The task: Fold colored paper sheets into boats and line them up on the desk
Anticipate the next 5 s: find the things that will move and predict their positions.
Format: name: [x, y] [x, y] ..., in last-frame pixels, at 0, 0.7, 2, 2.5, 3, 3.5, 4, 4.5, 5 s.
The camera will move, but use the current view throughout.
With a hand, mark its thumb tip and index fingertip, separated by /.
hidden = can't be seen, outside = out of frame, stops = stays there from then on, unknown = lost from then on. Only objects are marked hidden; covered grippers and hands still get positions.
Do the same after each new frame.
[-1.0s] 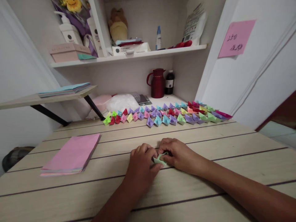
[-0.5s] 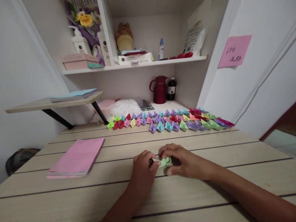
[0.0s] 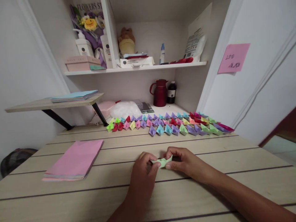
left hand: [156, 164]/[157, 164] [159, 167]/[158, 170] [162, 170]/[163, 168] [162, 159]/[165, 162] [162, 160]/[164, 162] [167, 163]/[169, 169] [162, 161]/[162, 164] [160, 159]/[161, 166] [157, 164]/[158, 167]
right hand: [166, 167]/[168, 163] [167, 163]/[171, 164] [166, 167]/[160, 164] [168, 145]/[164, 147] [174, 142]/[167, 160] [168, 152]/[167, 170] [163, 158]/[162, 170] [159, 164]/[159, 171] [158, 173]/[156, 159]

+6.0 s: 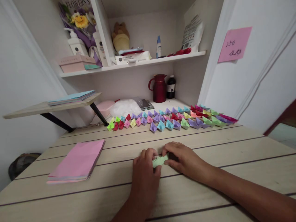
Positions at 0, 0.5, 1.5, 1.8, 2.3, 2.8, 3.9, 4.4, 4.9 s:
light green paper boat: [160, 161] [162, 159] [164, 157] [168, 159] [169, 162] [169, 162] [165, 161] [171, 163] [173, 164]
left hand: [156, 168]/[158, 159] [156, 170]/[159, 164] [158, 167]/[162, 152] [160, 170]/[167, 155] [162, 169]/[169, 163] [160, 167]/[164, 166] [157, 168]/[159, 170] [164, 171]/[166, 176] [164, 172]/[166, 176]
right hand: [168, 161]/[164, 158] [171, 160]/[171, 163] [171, 152]/[164, 149] [172, 154]/[165, 150] [172, 156]/[163, 152] [171, 163]/[164, 151] [171, 162]/[173, 163] [171, 162]/[173, 165] [176, 169]/[169, 166]

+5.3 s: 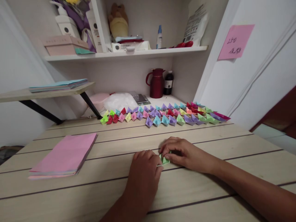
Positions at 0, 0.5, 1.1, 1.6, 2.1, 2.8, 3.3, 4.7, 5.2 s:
light green paper boat: [164, 160] [165, 161] [165, 157] [166, 157] [165, 158] [165, 157] [149, 144] [161, 151] [170, 158]
left hand: [160, 168]/[162, 169] [162, 166]/[161, 167] [157, 167]/[162, 163] [159, 168]/[163, 165] [159, 169]/[162, 170] [160, 166]/[162, 172] [146, 157]/[149, 159] [157, 162]/[162, 165] [166, 168]/[164, 176]
right hand: [165, 156]/[165, 161] [166, 157]/[163, 158] [173, 158]/[163, 151] [177, 156]/[164, 152] [171, 158]/[169, 156] [171, 152]/[169, 154] [167, 151]/[158, 139] [169, 139]/[162, 137] [168, 151]/[171, 157]

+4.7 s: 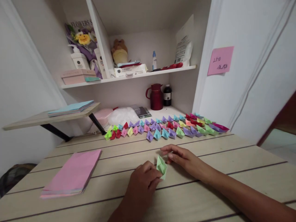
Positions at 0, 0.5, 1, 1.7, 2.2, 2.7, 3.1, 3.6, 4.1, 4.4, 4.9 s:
light green paper boat: [161, 167] [170, 175] [171, 178] [171, 179] [171, 181] [170, 181] [170, 180] [168, 175] [136, 148] [138, 140] [141, 136]
left hand: [158, 178]/[163, 182] [167, 185]/[166, 194] [167, 186]/[169, 195] [162, 183]/[164, 185] [159, 190]/[163, 183] [159, 185]/[164, 180] [157, 183]/[165, 179] [158, 179]/[160, 184] [135, 155]/[136, 158] [136, 147]/[137, 150] [139, 143]/[140, 145]
right hand: [168, 155]/[162, 153] [168, 167]/[172, 174] [170, 170]/[173, 176] [168, 161]/[162, 160] [168, 162]/[163, 160] [168, 162]/[162, 161] [168, 163]/[164, 163] [168, 163]/[164, 165] [165, 155]/[162, 159] stops

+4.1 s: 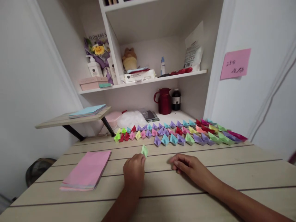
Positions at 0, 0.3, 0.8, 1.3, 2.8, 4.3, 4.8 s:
light green paper boat: [144, 151] [146, 143] [149, 140] [150, 140] stops
left hand: [143, 159]/[144, 161] [144, 150]/[145, 153] [147, 146]/[148, 148] [149, 147]/[150, 148] [153, 167]/[156, 166] [95, 193]/[98, 170] [92, 185]/[96, 171]
right hand: [173, 161]/[170, 165] [174, 161]/[171, 164] [173, 160]/[171, 165] [173, 161]/[171, 166] [173, 169]/[169, 169] unknown

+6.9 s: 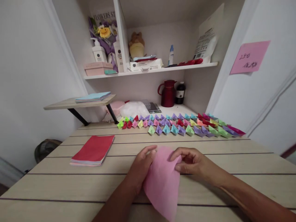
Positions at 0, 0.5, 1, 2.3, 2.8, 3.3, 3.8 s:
pink paper sheet: [163, 180] [169, 153] [163, 157] [168, 156] [173, 162] [168, 164] [168, 162]
left hand: [157, 151]/[158, 148] [164, 161]/[152, 142] [161, 163]/[159, 149] [153, 150]/[153, 155] [143, 144]/[147, 145] [170, 178]/[179, 181] [158, 169]/[169, 164]
right hand: [175, 167]/[170, 162] [178, 147]/[176, 143] [175, 154]/[172, 150] [179, 155]/[173, 149] [178, 155]/[180, 160] [184, 167]/[178, 167] [171, 159]/[175, 159]

